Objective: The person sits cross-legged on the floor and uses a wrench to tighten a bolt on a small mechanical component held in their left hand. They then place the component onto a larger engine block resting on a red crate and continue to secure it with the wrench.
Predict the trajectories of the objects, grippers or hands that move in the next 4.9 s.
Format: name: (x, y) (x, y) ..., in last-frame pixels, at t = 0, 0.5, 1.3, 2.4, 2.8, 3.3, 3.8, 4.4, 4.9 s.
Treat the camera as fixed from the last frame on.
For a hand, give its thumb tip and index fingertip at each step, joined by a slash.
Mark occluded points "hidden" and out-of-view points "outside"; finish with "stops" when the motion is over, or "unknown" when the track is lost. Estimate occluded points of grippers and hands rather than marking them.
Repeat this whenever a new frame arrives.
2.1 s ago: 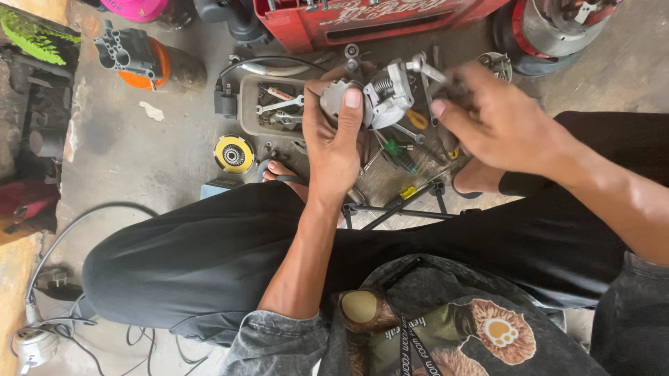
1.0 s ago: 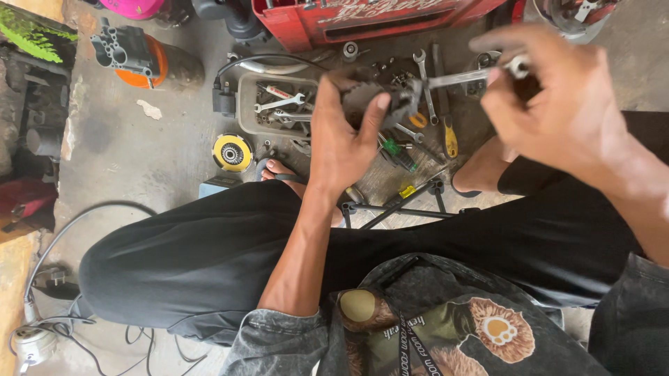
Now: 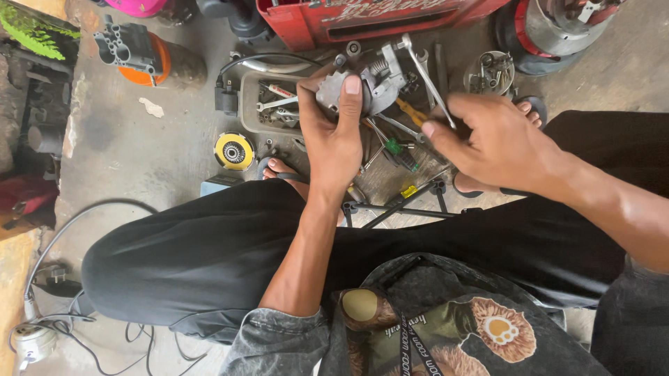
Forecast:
metal gear assembly with spring: (361, 87) (368, 87) (415, 116) (404, 114) (403, 117) (405, 119) (402, 109) (354, 88) (341, 83)
silver combination wrench: (431, 86) (448, 87) (509, 122) (496, 106) (502, 106) (506, 102) (498, 99) hidden hidden
left hand: (350, 83)/(339, 72) (370, 83)/(345, 75) (416, 106)/(394, 113) (434, 122)/(381, 104) (435, 126)/(382, 103) (436, 130)/(379, 103) (430, 121)/(380, 99) (373, 84)/(339, 88) (352, 71)/(326, 82)
right hand: (430, 127)/(465, 135) (452, 112)/(445, 66) (484, 96)/(474, 88) (488, 74)/(455, 76) (489, 73)/(455, 82) (491, 68)/(456, 83) (479, 70)/(451, 79) (444, 82)/(426, 57) (404, 98)/(407, 81)

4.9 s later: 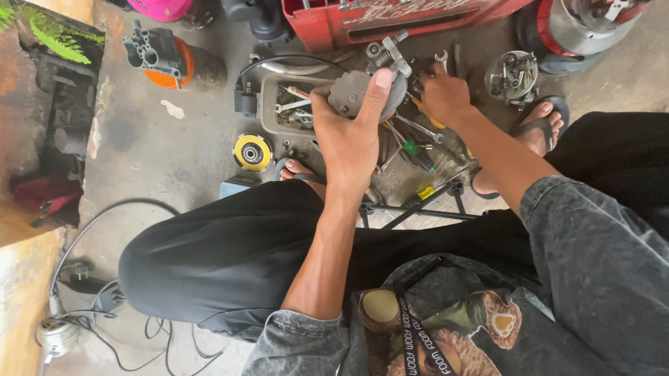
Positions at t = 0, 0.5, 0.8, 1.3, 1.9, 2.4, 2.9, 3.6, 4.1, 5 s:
silver combination wrench: hidden hidden hidden hidden hidden hidden hidden hidden (434, 74) (457, 51)
left hand: (383, 76)/(353, 86) (380, 72)/(349, 82) (383, 72)/(350, 86) (382, 71)/(353, 79) (380, 72)/(349, 81) (384, 72)/(352, 82) (383, 72)/(351, 80) (381, 72)/(352, 79) (383, 72)/(355, 83) (394, 87)/(366, 90)
right hand: (421, 100)/(424, 83) (435, 89)/(430, 74) (437, 88)/(428, 71) (432, 83)/(428, 68) (435, 80)/(441, 73) (444, 80)/(450, 68) (433, 83)/(436, 72) (446, 78)/(445, 70) (432, 79)/(438, 79) (446, 69)/(447, 60)

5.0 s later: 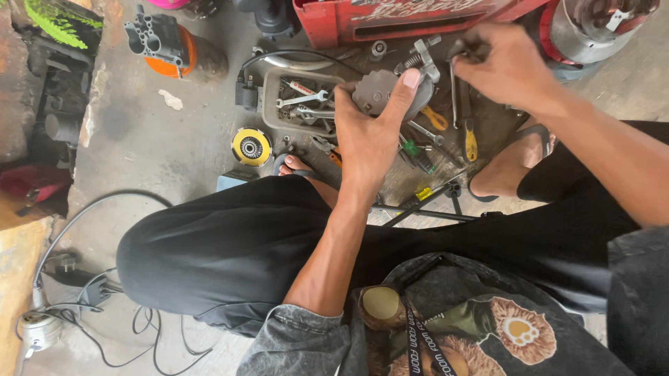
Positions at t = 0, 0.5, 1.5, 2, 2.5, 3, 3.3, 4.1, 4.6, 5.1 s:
metal gear assembly with spring: (393, 89) (408, 95) (412, 98) (420, 100) (422, 101) (426, 102) stops
silver combination wrench: (466, 50) (519, 82) (488, 113) (517, 87) (511, 88) (524, 85) stops
bolt with brass sleeve: hidden hidden (468, 106) (484, 85) (485, 87) (488, 85) (491, 89) (482, 96) stops
left hand: (412, 78)/(379, 82) (428, 85)/(396, 91) (424, 87)/(401, 93) (434, 91)/(408, 93) (438, 95)/(406, 95) (445, 96)/(410, 96) (450, 100)/(413, 99) stops
right hand: (455, 68)/(456, 59) (479, 91)/(478, 84) (472, 113)/(479, 101) (479, 90)/(476, 81) (477, 90)/(479, 81) (479, 92)/(491, 79) (485, 95)/(493, 84) (486, 91)/(499, 94) (488, 97)/(493, 90) (490, 100)/(492, 81)

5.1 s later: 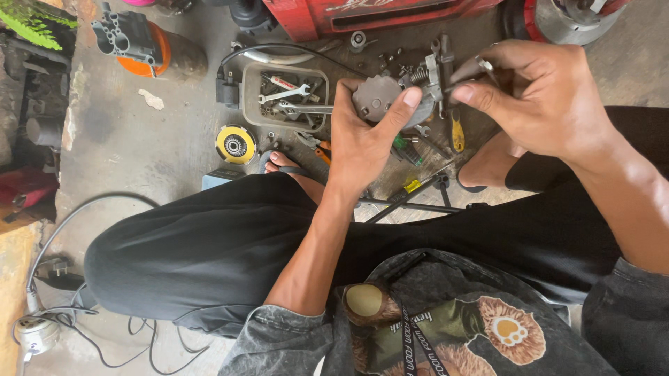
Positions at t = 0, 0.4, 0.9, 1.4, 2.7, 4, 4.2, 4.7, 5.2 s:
right hand: (455, 92)/(458, 71) (456, 81)/(468, 86) (455, 93)/(461, 79) stops

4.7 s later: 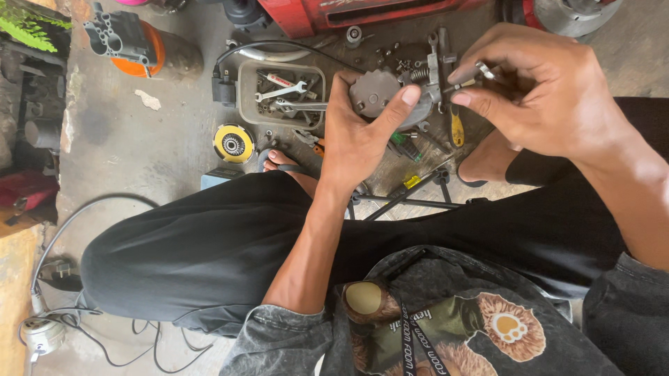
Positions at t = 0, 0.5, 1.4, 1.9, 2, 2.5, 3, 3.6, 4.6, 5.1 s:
metal gear assembly with spring: (393, 92) (394, 93) (396, 95) (397, 95) (396, 95) (392, 91) (374, 85) (370, 83) (385, 88) (385, 88)
silver combination wrench: (490, 74) (494, 74) (488, 76) (484, 73) (483, 72) (491, 65) (490, 59) (488, 52) (478, 57) (467, 64)
bolt with brass sleeve: (457, 87) (457, 86) (451, 93) (450, 94) (450, 93) (450, 87) (432, 61) (427, 53) (447, 71) (448, 73)
left hand: (409, 93)/(376, 89) (409, 92)/(380, 88) (415, 97)/(378, 89) (417, 99)/(379, 89) (416, 98)/(378, 88) (409, 93)/(375, 88) (383, 77)/(359, 74) (378, 73)/(356, 70) (400, 85)/(370, 81) (401, 87)/(369, 81)
right hand: (448, 95)/(458, 80) (454, 95)/(459, 76) (455, 78)/(484, 98) (452, 79)/(475, 90) (454, 79)/(469, 93) (463, 78)/(462, 70) (537, 7)/(512, 14) (497, 25)/(526, 26) (461, 69)/(483, 54) (456, 77)/(474, 62)

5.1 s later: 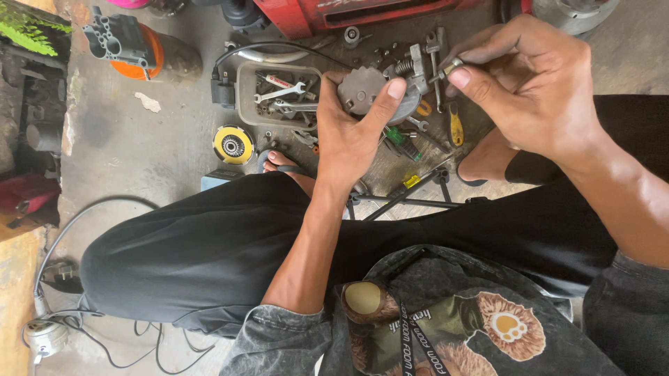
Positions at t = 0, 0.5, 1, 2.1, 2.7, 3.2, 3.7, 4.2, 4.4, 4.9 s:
metal gear assembly with spring: (382, 88) (383, 89) (385, 90) (377, 86) (377, 86) (406, 105) (404, 113) (354, 84) (329, 74) (374, 88)
silver combination wrench: (463, 63) (463, 64) (466, 66) (456, 72) (498, 71) (500, 61) (491, 61) (454, 65) (443, 52) (492, 57)
bolt with brass sleeve: (444, 72) (444, 73) (445, 79) (442, 68) (440, 71) (465, 114) (475, 124) (425, 63) (388, 38) (430, 77)
left hand: (397, 86)/(366, 81) (400, 87)/(366, 82) (406, 90)/(368, 82) (405, 92)/(353, 78) (409, 92)/(351, 81) (434, 121)/(383, 86) (437, 132)/(383, 97) (383, 94)/(328, 76) (352, 72)/(306, 77) (409, 95)/(348, 71)
right hand: (452, 76)/(470, 60) (452, 74)/(468, 61) (454, 74)/(474, 65) (452, 90)/(460, 65) (475, 65)/(484, 60) (490, 49)/(487, 58) (479, 55)/(474, 39) (466, 45)/(471, 88) (453, 71)/(462, 89) (511, 49)/(513, 30)

